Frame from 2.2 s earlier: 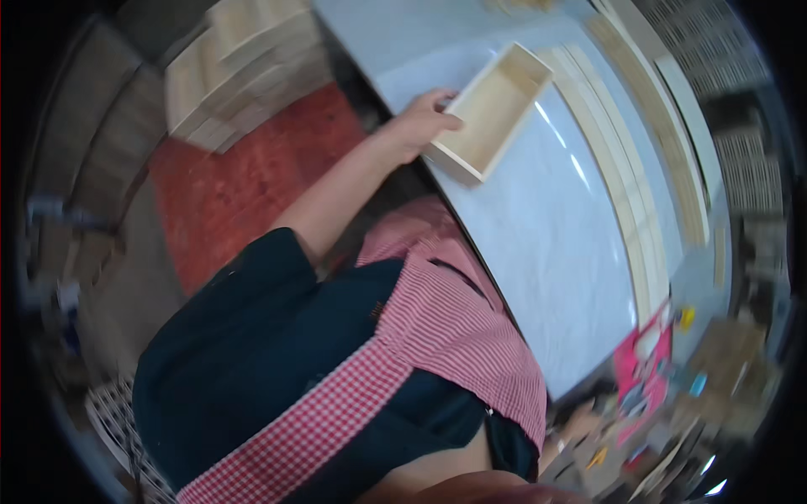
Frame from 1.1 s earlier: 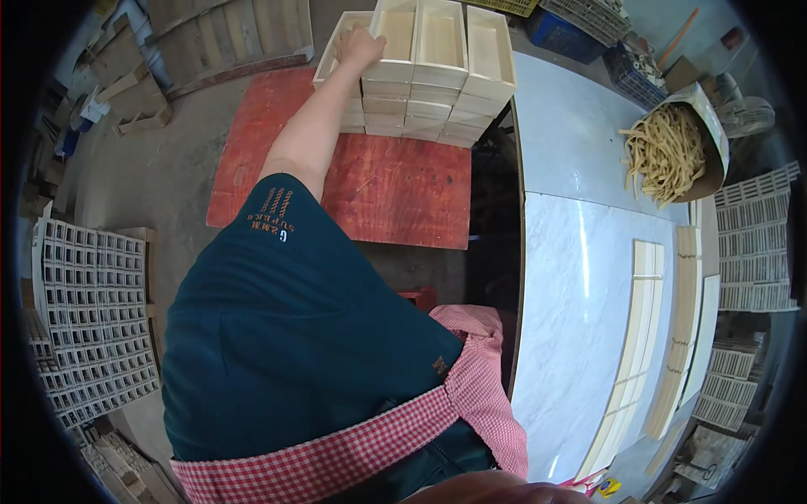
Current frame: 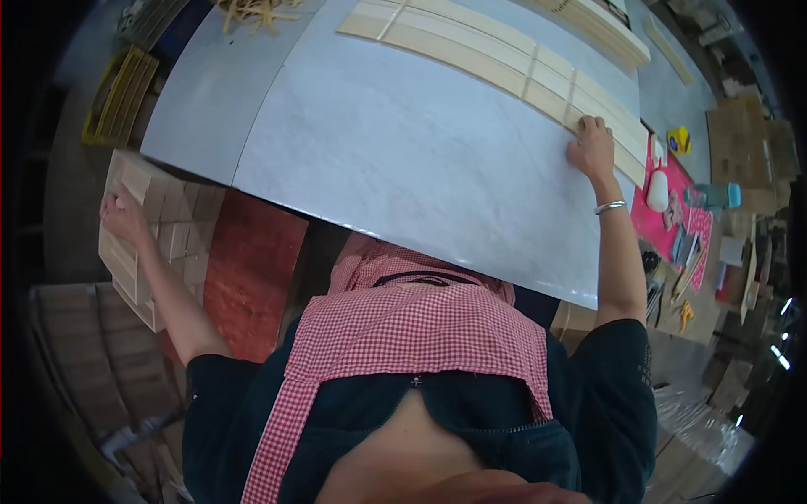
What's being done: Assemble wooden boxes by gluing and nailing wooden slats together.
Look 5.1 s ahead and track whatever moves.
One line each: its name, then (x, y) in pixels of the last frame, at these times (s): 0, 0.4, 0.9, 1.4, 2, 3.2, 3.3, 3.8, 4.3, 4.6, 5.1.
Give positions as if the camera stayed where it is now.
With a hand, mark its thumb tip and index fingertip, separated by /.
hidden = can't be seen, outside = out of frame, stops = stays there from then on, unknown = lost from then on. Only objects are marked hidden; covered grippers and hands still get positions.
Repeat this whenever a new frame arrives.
grooved wooden strip that folds into a frame: (485, 71) (482, 86) (492, 103) (466, 124) (466, 162) (472, 160) (472, 157) (503, 160) (534, 173) stops
pneumatic nail gun: (652, 276) (652, 276) (652, 276) (652, 276) (652, 276) (652, 276) (652, 276) (641, 270) (626, 282) (548, 271) (547, 267)
left hand: (116, 188)/(113, 192) (323, 49)/(346, 22) (327, 87)/(341, 80) (393, 126)/(395, 113) (415, 140)/(410, 117) (400, 187)/(400, 116) (398, 189)/(395, 120) (442, 185)/(419, 130) (483, 195)/(459, 135) (476, 207)/(455, 139) (471, 205)/(456, 139)
right hand: (581, 141)/(583, 123) (596, 182)/(599, 167) (594, 180)/(594, 168) (486, 203)/(495, 192) (461, 182)/(482, 178) (422, 198)/(410, 178) (483, 199)/(489, 169) (627, 281)/(642, 285) (597, 298)/(598, 297) (518, 281)/(530, 271) (517, 279)/(529, 272)

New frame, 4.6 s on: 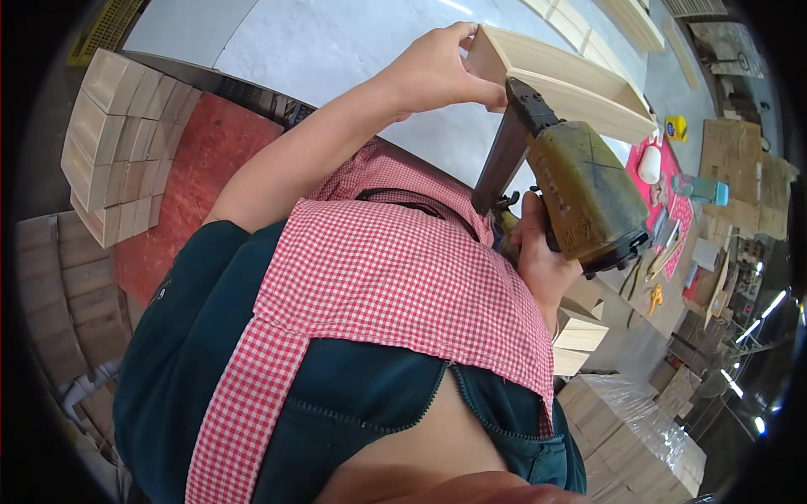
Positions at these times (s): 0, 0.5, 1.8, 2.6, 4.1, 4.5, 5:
grooved wooden strip that folds into a frame: (565, 83) (563, 83) (550, 64) (505, 102) (475, 91) stops
pneumatic nail gun: (567, 189) (567, 184) (546, 177) (635, 233) stops
white glue bottle with red nozzle: (651, 163) (651, 163) (651, 163) (651, 163) (653, 148) (485, 106) (475, 92)
left hand: (497, 108)/(482, 45) (492, 106)/(483, 45) (498, 73)/(484, 49) (443, 35)/(412, 84) (343, 58)/(336, 80) (338, 56)/(329, 60) (339, 60)/(329, 64)
right hand: (532, 197)/(541, 194) (530, 194)/(539, 195) (498, 209)/(539, 192) (620, 247)/(636, 240) (660, 148)/(656, 156) (493, 107)/(526, 89) (468, 90)/(509, 69)

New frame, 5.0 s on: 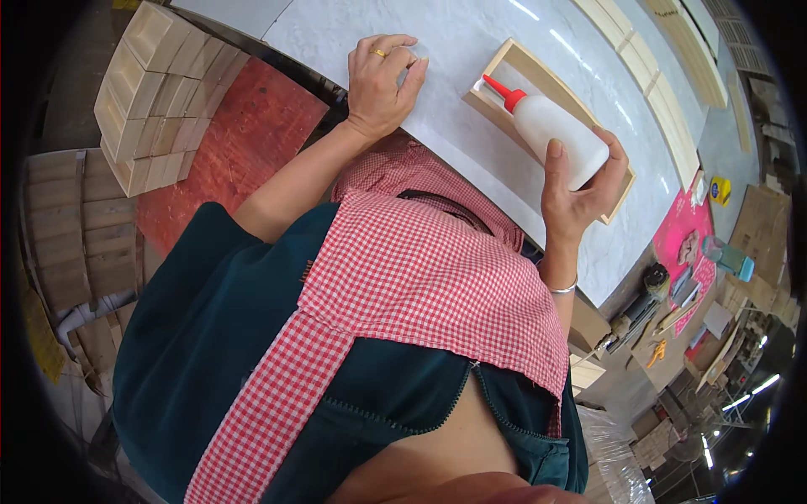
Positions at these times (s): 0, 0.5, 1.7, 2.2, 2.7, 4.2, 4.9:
white glue bottle with red nozzle: (555, 135) (574, 100) (648, 238) (642, 259) (621, 276) (614, 279) (667, 263)
right hand: (551, 139)/(594, 128) (569, 100)/(611, 98) (645, 234)/(667, 248) (640, 256)/(660, 269) (619, 277)/(639, 285) (615, 280)/(635, 290) (668, 268)/(672, 282)

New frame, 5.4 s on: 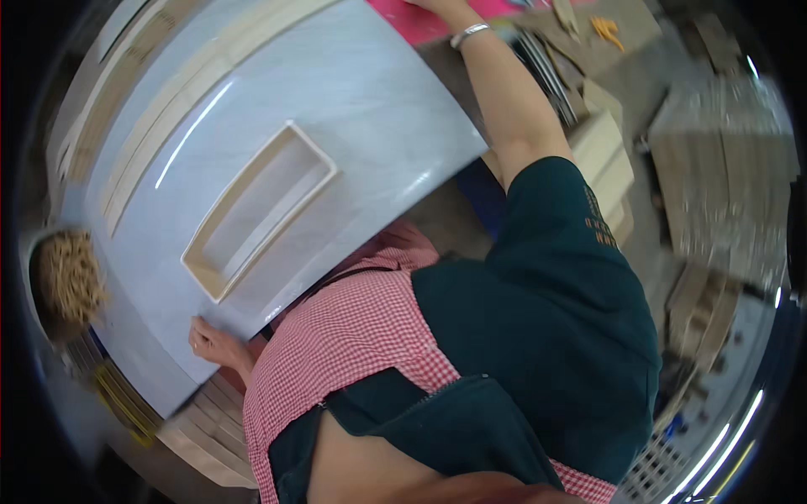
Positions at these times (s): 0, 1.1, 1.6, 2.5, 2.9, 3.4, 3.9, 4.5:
flat rectangular wooden panel: hidden (588, 121) (238, 157) (234, 239) (235, 240) (247, 218) stops
left hand: (201, 316)/(202, 313) (190, 343)/(203, 346) (221, 325)/(220, 330) (228, 303)/(218, 302) (227, 305)/(223, 304) (226, 310)/(216, 310) (225, 314)/(215, 313) (218, 310)/(200, 307)
right hand: outside (571, 115)/(595, 133) (336, 159)/(265, 121) (295, 179)/(228, 186) (296, 186)/(234, 190) (337, 138)/(321, 123) (347, 164)/(345, 161) (328, 149)/(321, 144)

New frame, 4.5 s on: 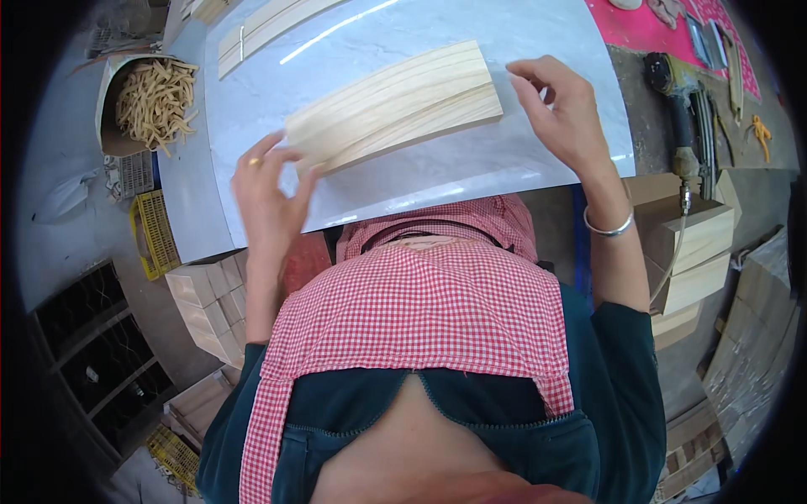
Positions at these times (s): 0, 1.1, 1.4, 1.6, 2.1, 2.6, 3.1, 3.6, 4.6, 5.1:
pneumatic nail gun: (681, 111) (681, 111) (681, 111) (681, 111) (681, 111) (681, 111) (681, 111) (681, 111) (681, 111) (681, 86)
left hand: (306, 174)/(291, 162) (445, 140)/(418, 113) (464, 136)/(432, 103) (466, 134)/(438, 104) (465, 132)/(441, 106) (462, 132)/(440, 105) (466, 129)/(442, 104) (468, 127)/(443, 104) (468, 125)/(438, 108) (486, 113)/(466, 66)
right hand: (510, 92)/(505, 83) (488, 68)/(483, 57) (516, 131)/(510, 116) (511, 127)/(508, 118) (514, 127)/(511, 122) (480, 98)/(480, 66) (495, 145)/(502, 114) (502, 143)/(503, 113) (607, 141)/(606, 128) (682, 108)/(695, 119)

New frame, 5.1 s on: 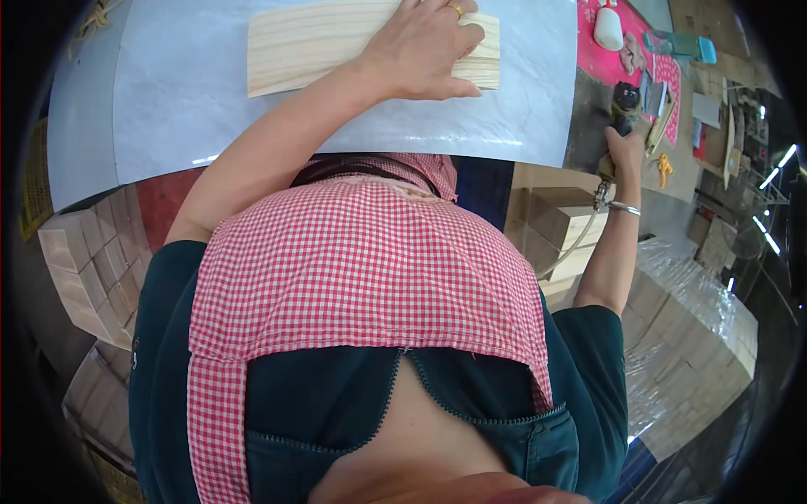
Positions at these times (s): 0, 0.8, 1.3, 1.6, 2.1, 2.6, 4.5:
pneumatic nail gun: (622, 116) (560, 135) (565, 102) (565, 97) (568, 70) (570, 44) hidden
flat rectangular wooden panel: (372, 44) (371, 53) (371, 49) (371, 49) (372, 50) (373, 50) (407, 28)
left hand: (478, 79)/(484, 33) (472, 78)/(469, 35) (473, 83)/(475, 40) (473, 87)/(473, 45) (472, 89)/(471, 46) (466, 77)/(468, 35) (356, 75)/(339, 44)
right hand: (612, 129)/(618, 140) (549, 159)/(560, 158) (551, 128)/(560, 138) (550, 122)/(558, 136) unknown

